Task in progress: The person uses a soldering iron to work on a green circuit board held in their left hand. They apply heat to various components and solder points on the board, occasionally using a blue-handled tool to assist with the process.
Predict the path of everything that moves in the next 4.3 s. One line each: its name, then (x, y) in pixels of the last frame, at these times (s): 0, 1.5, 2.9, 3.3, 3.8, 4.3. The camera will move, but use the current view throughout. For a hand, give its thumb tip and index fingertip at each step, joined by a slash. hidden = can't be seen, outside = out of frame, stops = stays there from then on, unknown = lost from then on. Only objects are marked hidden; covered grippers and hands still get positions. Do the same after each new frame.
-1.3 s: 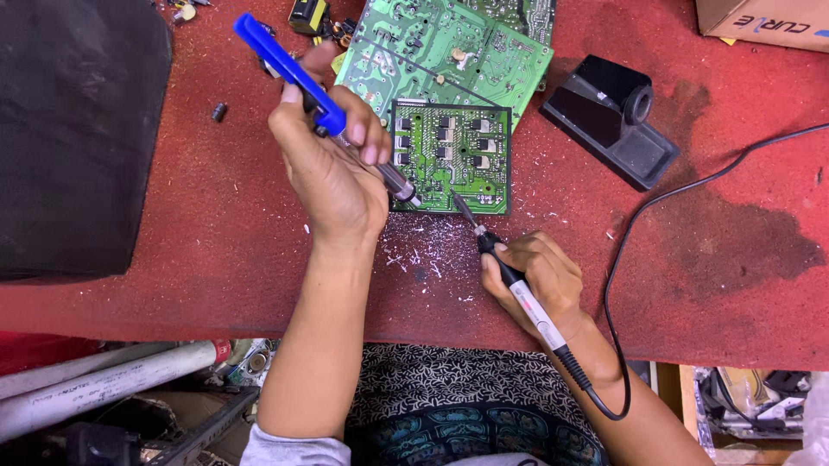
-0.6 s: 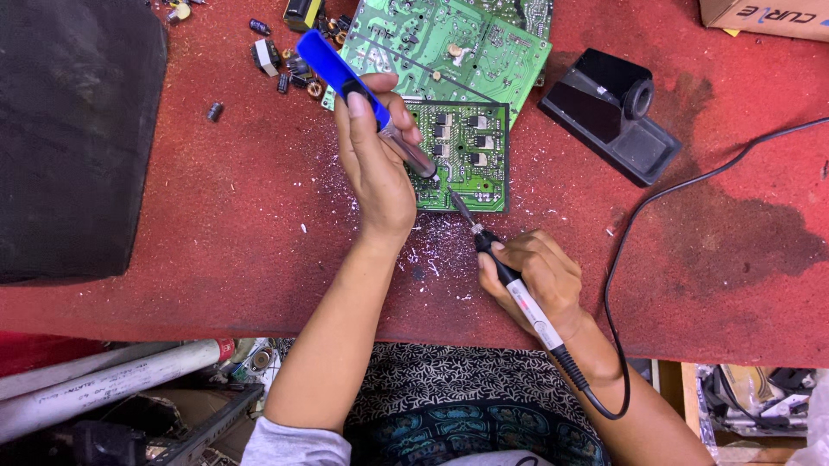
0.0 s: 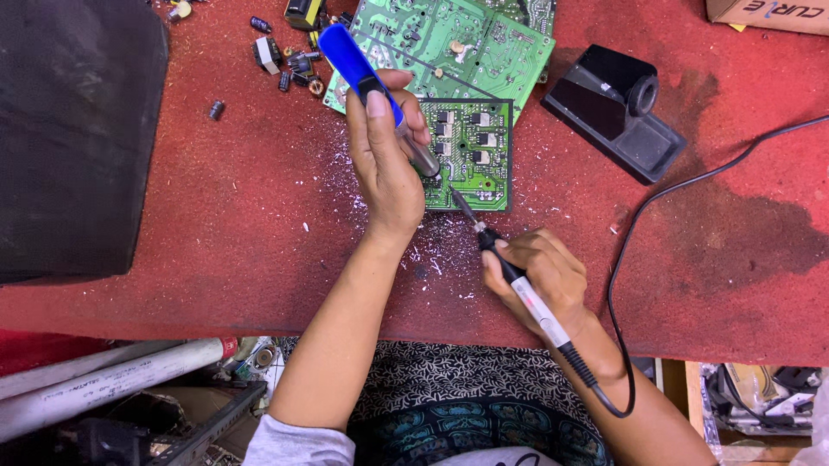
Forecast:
blue and silver desoldering pump: (386, 113) (388, 113) (392, 118) (444, 120) (426, 118) (368, 151)
black and white soldering iron: (522, 285) (552, 255) (568, 232) (593, 230) (599, 233) (586, 234)
left hand: (372, 102)/(404, 83) (374, 101)/(406, 80) (373, 109)/(410, 88) (467, 143)/(474, 99) (450, 133)/(459, 94) (352, 123)/(331, 52)
right hand: (482, 252)/(504, 255) (518, 227)/(527, 225) (538, 206)/(540, 214) (563, 200)/(564, 207) (569, 202)/(575, 213) (555, 207)/(558, 212)

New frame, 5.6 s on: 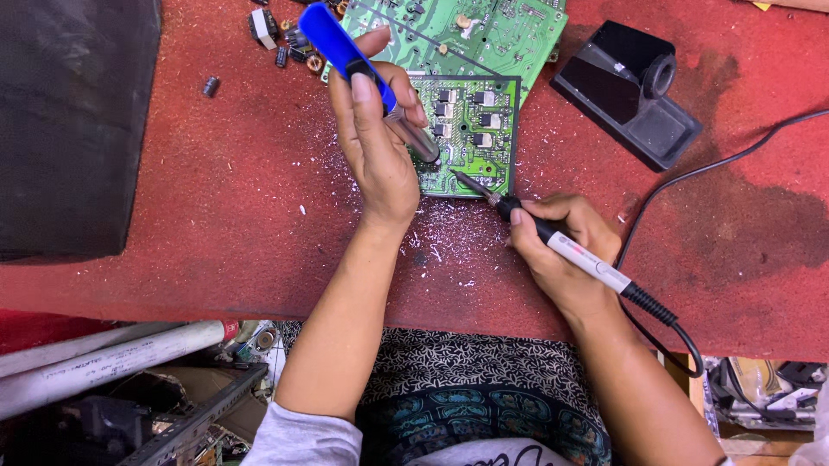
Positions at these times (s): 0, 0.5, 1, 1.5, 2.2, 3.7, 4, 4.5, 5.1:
blue and silver desoldering pump: (378, 95) (380, 94) (377, 95) (360, 97) (361, 103) (472, 94) (343, 134) (321, 119) (372, 98)
black and white soldering iron: (554, 239) (561, 209) (552, 178) (540, 147) (570, 211) (618, 193) (600, 198) (586, 201) (535, 276)
left hand: (359, 83)/(380, 41) (361, 85)/(382, 45) (358, 87)/(383, 47) (335, 88)/(360, 46) (336, 93)/(359, 52) (494, 118)/(501, 75) (260, 141)/(373, 150) (290, 83)/(243, 16) (366, 100)/(361, 45)
right hand: (517, 213)/(530, 209) (516, 185)/(532, 194) (504, 156)/(526, 176) (494, 127)/(521, 159) (524, 183)/(535, 193) (582, 160)/(586, 163) (558, 171)/(563, 170) (541, 179)/(549, 175) (498, 253)/(514, 236)

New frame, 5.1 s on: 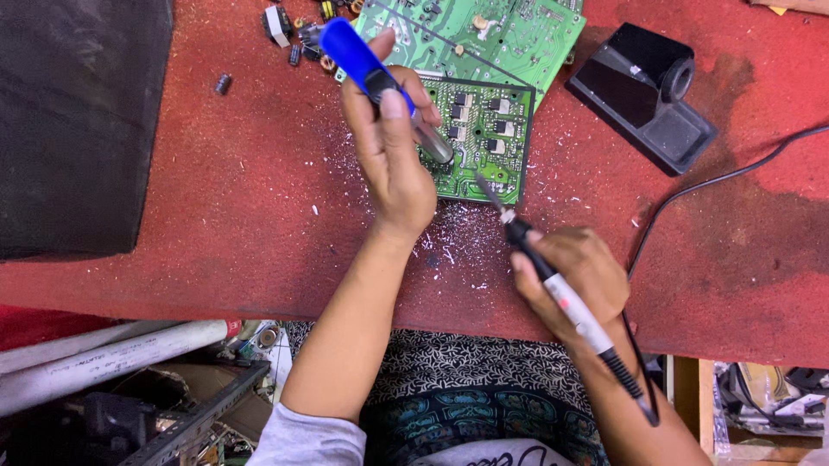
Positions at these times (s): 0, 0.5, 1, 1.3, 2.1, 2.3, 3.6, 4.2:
blue and silver desoldering pump: (394, 98) (393, 97) (398, 98) (403, 101) (414, 107) (413, 107) (412, 105) (400, 100)
black and white soldering iron: (552, 280) (526, 280) (524, 280) (525, 277) (540, 270) (537, 271) (542, 270) (545, 268)
left hand: (389, 100)/(384, 44) (392, 99)/(392, 44) (402, 105)/(401, 45) (408, 108)/(410, 52) (421, 116)/(421, 54) (420, 117)/(420, 56) (418, 117)/(421, 57) (402, 110)/(407, 54)
right hand: (514, 256)/(531, 239) (493, 254)/(508, 240) (491, 252)/(507, 245) (494, 241)/(512, 246) (508, 239)/(525, 239) stops

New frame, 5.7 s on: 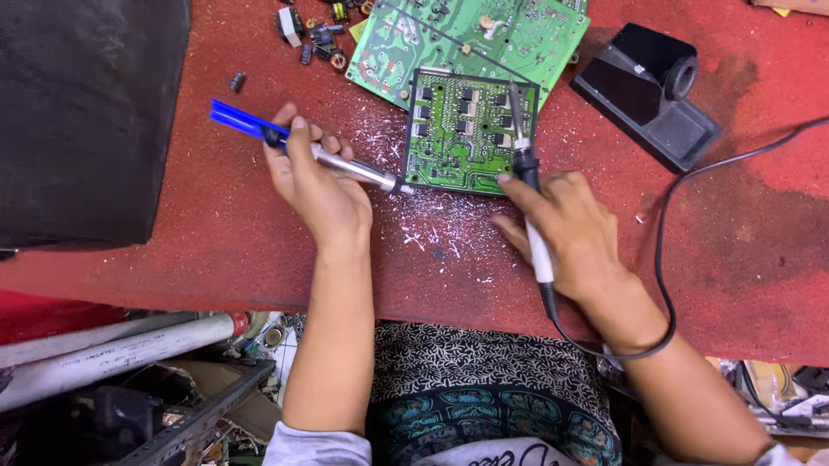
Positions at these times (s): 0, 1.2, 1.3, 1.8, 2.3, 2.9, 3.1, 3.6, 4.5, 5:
blue and silver desoldering pump: (308, 148) (406, 109) (408, 108) (419, 115) (381, 137) (428, 156) (424, 145) (435, 160) (443, 208) (405, 170)
black and white soldering iron: (532, 207) (580, 140) (580, 138) (593, 144) (625, 135) (573, 174) (560, 172) (640, 123) (621, 98) (660, 106)
small dark-edged green circuit board: (470, 132) (485, 73) (486, 72) (495, 74) (514, 65) (486, 63) (493, 59) (554, 112) (546, 115) (478, 96)
left hand: (302, 123)/(290, 111) (494, 124)/(358, 61) (487, 117)/(366, 59) (485, 134)/(398, 64) (418, 118)/(377, 82) (443, 119)/(458, 123) (452, 112)/(457, 119) (482, 155)/(468, 148) (481, 200)/(468, 146) (457, 174)/(446, 183)
right hand: (504, 213)/(507, 182) (536, 112)/(559, 97) (535, 114)/(557, 97) (544, 117)/(565, 97) (570, 105)/(606, 85) (526, 143)/(540, 129) (506, 164)/(525, 133) (531, 155)/(655, 64) (521, 135)/(634, 36) (648, 112)/(659, 52)

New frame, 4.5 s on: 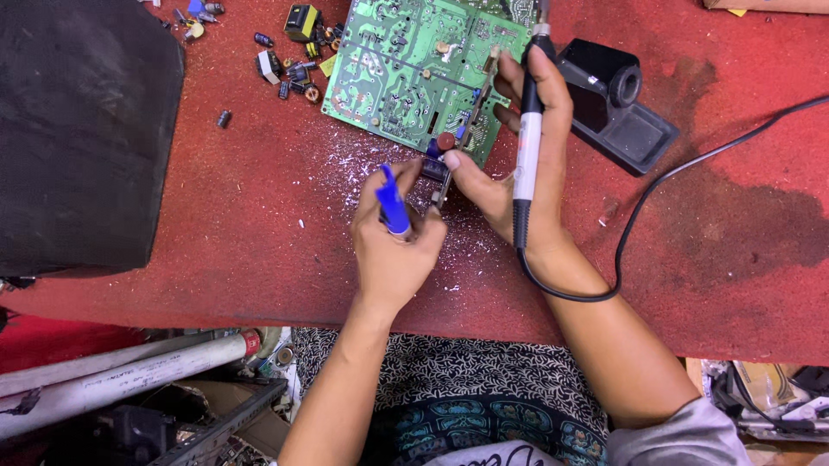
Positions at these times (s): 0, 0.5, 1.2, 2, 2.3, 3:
blue and silver desoldering pump: (398, 221) (366, 189) (356, 194) stops
black and white soldering iron: (531, 114) (572, 118) (524, 183) (519, 190) stops
small dark-edged green circuit board: (466, 133) (421, 118) (395, 131) stops
left hand: (432, 212)/(416, 164) (415, 190)/(406, 198) (380, 167)/(375, 170) stops
right hand: (448, 152)/(533, 59) (555, 124)/(569, 69) (507, 179)/(504, 140) (485, 183)/(493, 166) stops

